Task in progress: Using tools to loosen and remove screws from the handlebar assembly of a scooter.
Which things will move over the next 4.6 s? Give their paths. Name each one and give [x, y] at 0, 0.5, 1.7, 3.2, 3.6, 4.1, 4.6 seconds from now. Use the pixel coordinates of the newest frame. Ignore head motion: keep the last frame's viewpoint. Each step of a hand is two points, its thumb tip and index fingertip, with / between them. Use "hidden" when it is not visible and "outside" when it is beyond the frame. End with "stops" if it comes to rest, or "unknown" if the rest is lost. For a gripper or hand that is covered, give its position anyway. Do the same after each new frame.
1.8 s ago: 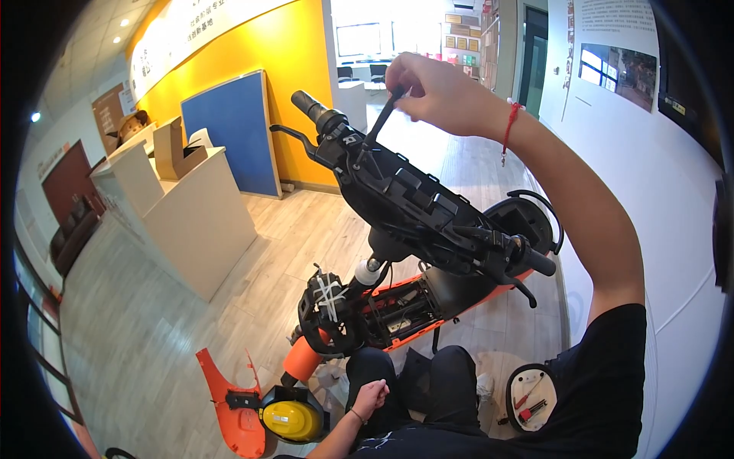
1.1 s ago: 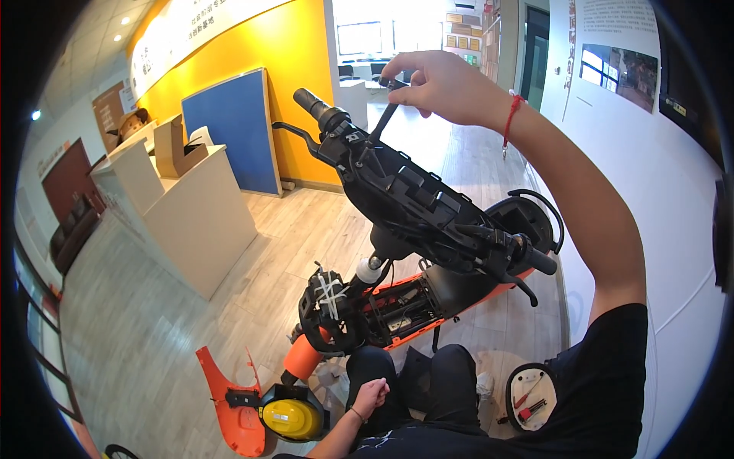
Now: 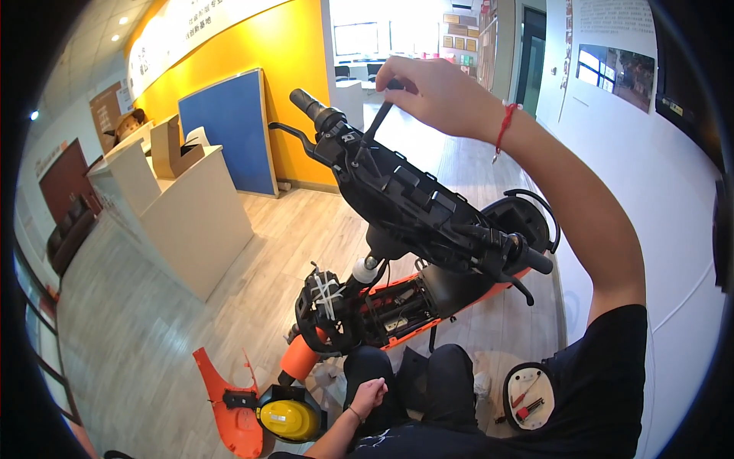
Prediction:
black T-handle hex wrench: [380, 117] [372, 126] [374, 120] [375, 135] [406, 103] [526, 331] [461, 384]
left hand: [381, 380]/[384, 391] [381, 380]/[384, 391] [368, 350]/[369, 349] [360, 162]/[341, 153] [351, 165]/[341, 160] [348, 162]/[338, 156] [346, 161]/[335, 152]
right hand: [403, 90]/[387, 89] [392, 93]/[390, 80] [398, 97]/[390, 89] [375, 105]/[366, 95] [422, 63]/[412, 53] [552, 279]/[542, 273] [484, 355]/[480, 352]

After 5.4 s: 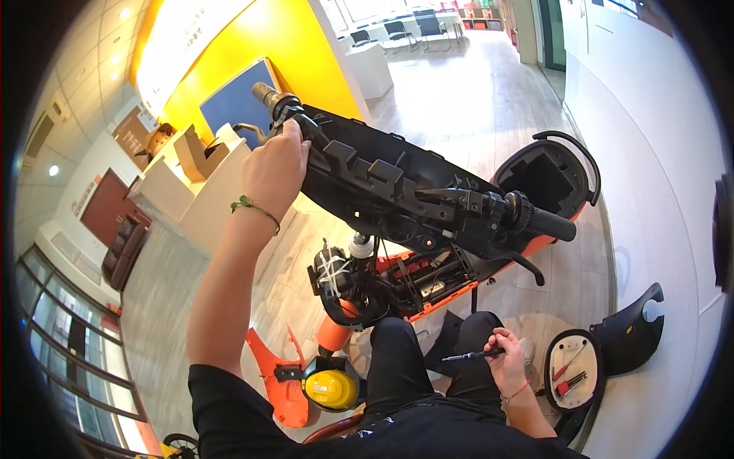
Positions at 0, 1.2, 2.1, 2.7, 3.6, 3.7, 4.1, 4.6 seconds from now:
left hand: [305, 144]/[296, 142] [308, 143]/[296, 140] [305, 142]/[293, 140] [307, 139]/[294, 138] [303, 138]/[290, 137] [303, 135]/[287, 136] [305, 135]/[284, 137] [301, 126]/[284, 131]

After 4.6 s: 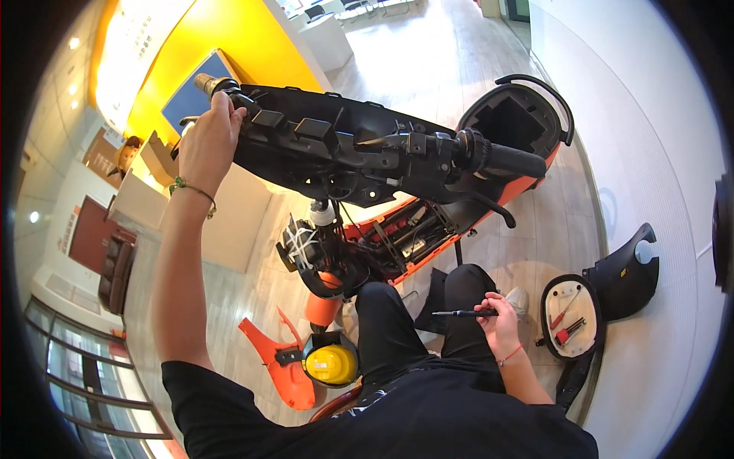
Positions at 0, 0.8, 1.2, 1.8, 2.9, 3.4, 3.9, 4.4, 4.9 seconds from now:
black T-handle hex wrench: [466, 313] [478, 354] [483, 337] [480, 335] hidden [524, 354] [538, 341] [524, 346] [571, 305]
small silver screw: hidden [433, 305] [456, 318] [457, 319] hidden hidden hidden hidden hidden
left hand: [240, 107]/[226, 115] [419, 293]/[451, 287] [435, 302]/[473, 295] [443, 311]/[476, 297] [471, 305]/[485, 312] [496, 322]/[499, 322] [361, 349]/[365, 322] [359, 341]/[353, 327] [397, 357]/[390, 358]
right hand: [491, 300]/[489, 294] [504, 307]/[500, 301] [460, 336]/[466, 321] [457, 331]/[467, 321] [480, 343]/[485, 341] [536, 328]/[533, 325] [555, 334]/[550, 337] [539, 341]/[534, 344] [592, 310]/[591, 306]

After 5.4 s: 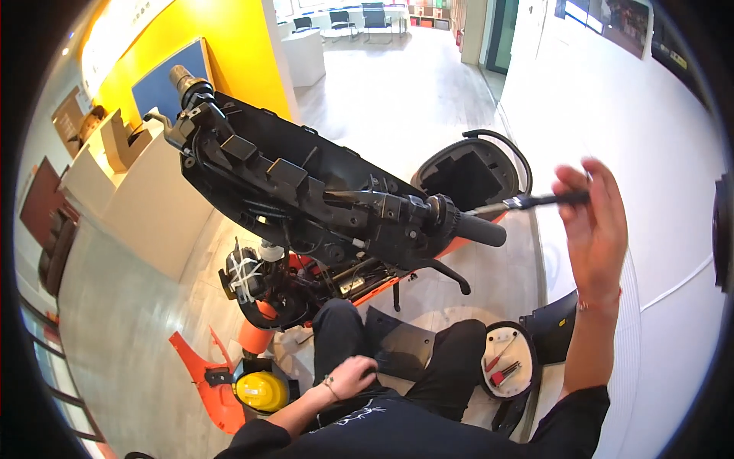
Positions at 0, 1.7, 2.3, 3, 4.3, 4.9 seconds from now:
black T-handle hex wrench: [530, 202] [413, 130] [418, 128] [423, 130] [417, 127] [415, 112]
left hand: [372, 376]/[373, 368] [327, 199]/[327, 172] [331, 198]/[329, 174] [341, 200]/[337, 180] [348, 157]/[341, 147] [419, 130]/[409, 123]
right hand: [600, 182]/[581, 161] [429, 70]/[422, 81] [435, 80]/[429, 85] [434, 85]/[443, 105] [433, 93]/[422, 91] [456, 95]/[434, 66]

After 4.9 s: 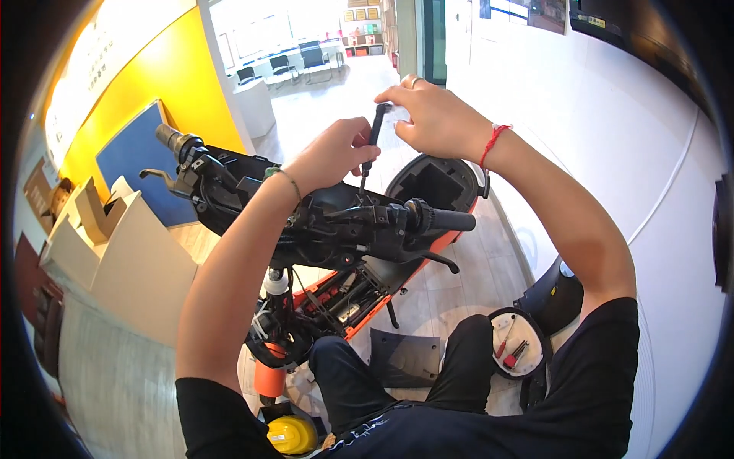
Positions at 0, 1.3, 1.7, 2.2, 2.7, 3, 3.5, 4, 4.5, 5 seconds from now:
left hand: [379, 154]/[369, 150] [380, 164]/[370, 161] [382, 163]/[376, 157] [384, 163]/[375, 165] [378, 159]/[367, 160] [384, 159]/[376, 163] [380, 160]/[366, 160] [376, 158]/[364, 154] [375, 158]/[361, 148] [375, 158]/[358, 150]
right hand: [403, 119]/[380, 100] [371, 116]/[371, 105] [372, 128]/[375, 114] [381, 121]/[382, 107] [370, 119]/[375, 109] [364, 121]/[374, 120] [370, 114]/[374, 107] [361, 118]/[369, 104] [363, 113]/[371, 112] [362, 114]/[363, 105]

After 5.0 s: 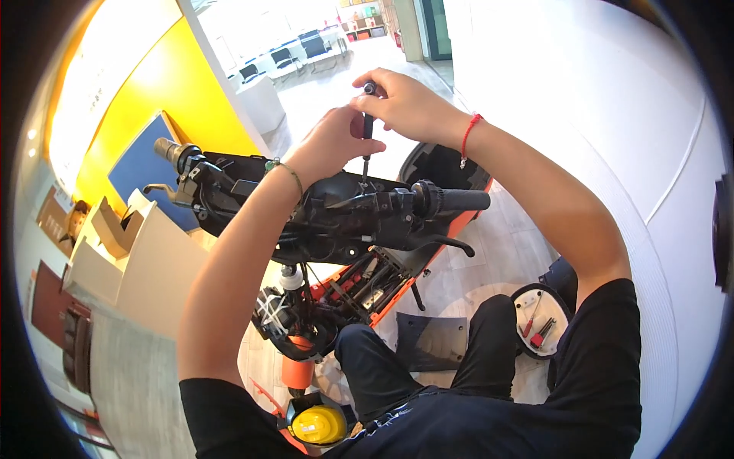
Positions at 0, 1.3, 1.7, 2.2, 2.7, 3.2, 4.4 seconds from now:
left hand: [377, 142]/[359, 136] [380, 145]/[370, 140] [383, 142]/[369, 133] [379, 138]/[369, 132] [375, 138]/[366, 131] [379, 142]/[359, 132] [368, 187]/[354, 181]
right hand: [356, 99]/[359, 89] [362, 109]/[369, 101] [360, 103]/[367, 93] [360, 97]/[368, 87] [359, 99]/[355, 84] [355, 95]/[360, 91] [368, 92]/[369, 102]

